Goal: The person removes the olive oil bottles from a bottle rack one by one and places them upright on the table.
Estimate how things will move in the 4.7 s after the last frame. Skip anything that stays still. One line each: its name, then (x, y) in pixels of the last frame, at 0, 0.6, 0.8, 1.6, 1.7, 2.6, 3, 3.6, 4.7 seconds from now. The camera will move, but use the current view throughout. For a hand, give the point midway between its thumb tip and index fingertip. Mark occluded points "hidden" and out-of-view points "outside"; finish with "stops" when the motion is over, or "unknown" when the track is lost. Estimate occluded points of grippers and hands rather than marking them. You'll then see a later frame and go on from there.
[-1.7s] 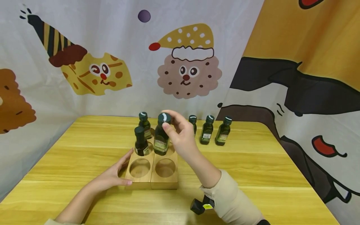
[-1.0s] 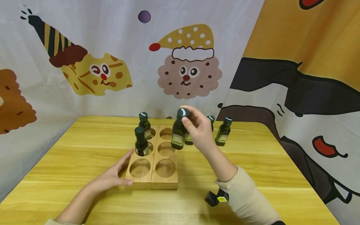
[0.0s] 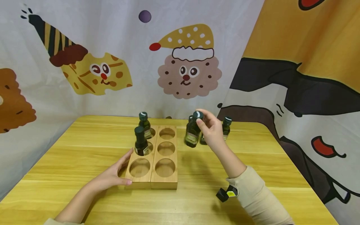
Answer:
small green olive oil bottle: (193, 130) (193, 135) (192, 137) (191, 141) stops
right hand: (197, 115) (196, 122) (196, 124) (194, 128) (194, 129) (190, 121) (164, 127) (143, 131) (137, 130)

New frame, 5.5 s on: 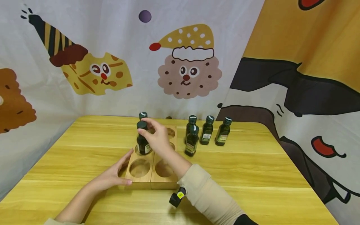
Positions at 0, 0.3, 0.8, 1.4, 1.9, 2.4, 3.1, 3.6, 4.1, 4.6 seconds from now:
small dark bottle with plain cap: (143, 139) (145, 137) (148, 138) (160, 141) (173, 143) (189, 143) (206, 141) stops
right hand: (139, 125) (141, 123) (144, 123) (157, 126) (172, 128) (191, 128) (210, 126) (215, 126) (214, 126) (212, 129)

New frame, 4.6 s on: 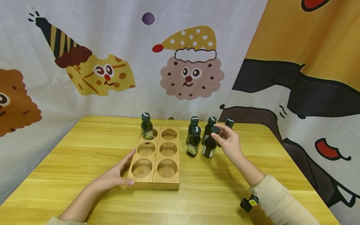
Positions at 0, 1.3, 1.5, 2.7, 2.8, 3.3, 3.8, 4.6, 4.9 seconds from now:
right hand: (214, 130) (216, 129) (217, 126) (171, 120) (167, 119) (154, 116) (147, 115) (144, 114) (144, 114)

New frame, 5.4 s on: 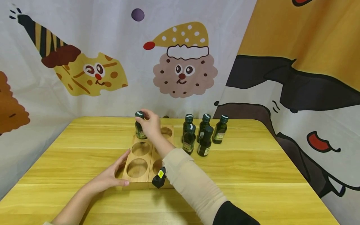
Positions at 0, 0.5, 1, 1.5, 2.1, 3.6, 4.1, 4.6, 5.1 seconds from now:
small green olive oil bottle: (141, 126) (141, 124) (145, 120) (151, 122) (161, 127) (210, 133) (223, 133) (226, 131) (226, 133)
right hand: (137, 113) (137, 110) (141, 105) (148, 105) (159, 111) (215, 116) (229, 117) (234, 115) (233, 118)

